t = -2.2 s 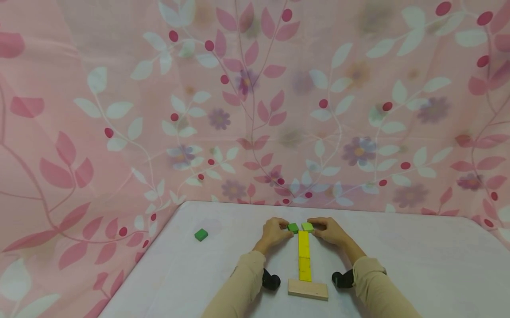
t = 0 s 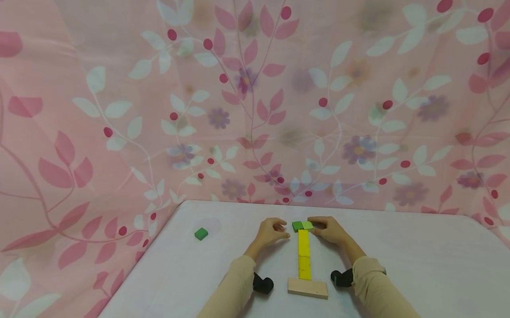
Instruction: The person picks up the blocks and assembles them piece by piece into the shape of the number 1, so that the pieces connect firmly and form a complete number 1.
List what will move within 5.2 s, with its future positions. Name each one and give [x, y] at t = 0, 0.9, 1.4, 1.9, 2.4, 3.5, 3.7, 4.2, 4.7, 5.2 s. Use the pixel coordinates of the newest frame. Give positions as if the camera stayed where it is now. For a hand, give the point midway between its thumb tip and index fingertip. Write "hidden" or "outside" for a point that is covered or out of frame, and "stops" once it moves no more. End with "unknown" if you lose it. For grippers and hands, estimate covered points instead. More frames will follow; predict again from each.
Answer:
dark green square block: [201, 234] [201, 234] [201, 234] [201, 234] [201, 233] [202, 233] [204, 233] [216, 232] [232, 232] [248, 232]
left hand: [286, 231] [263, 244] [240, 242] [216, 232] [203, 233] [198, 238] [199, 237] [211, 236] [228, 236] [243, 235]

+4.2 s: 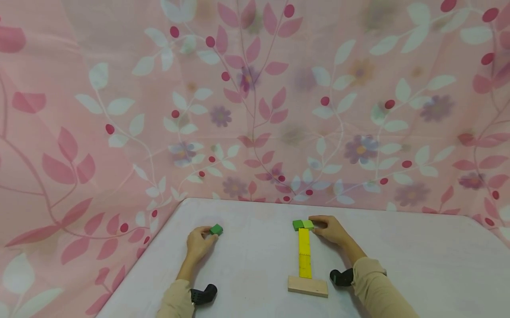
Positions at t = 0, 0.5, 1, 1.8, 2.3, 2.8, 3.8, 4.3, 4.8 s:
dark green square block: [217, 230] [233, 230] [249, 230] [264, 230] [273, 230] [279, 229] [288, 228] stops
left hand: [212, 234] [229, 234] [244, 233] [259, 233] [268, 232] [276, 232] [284, 230] stops

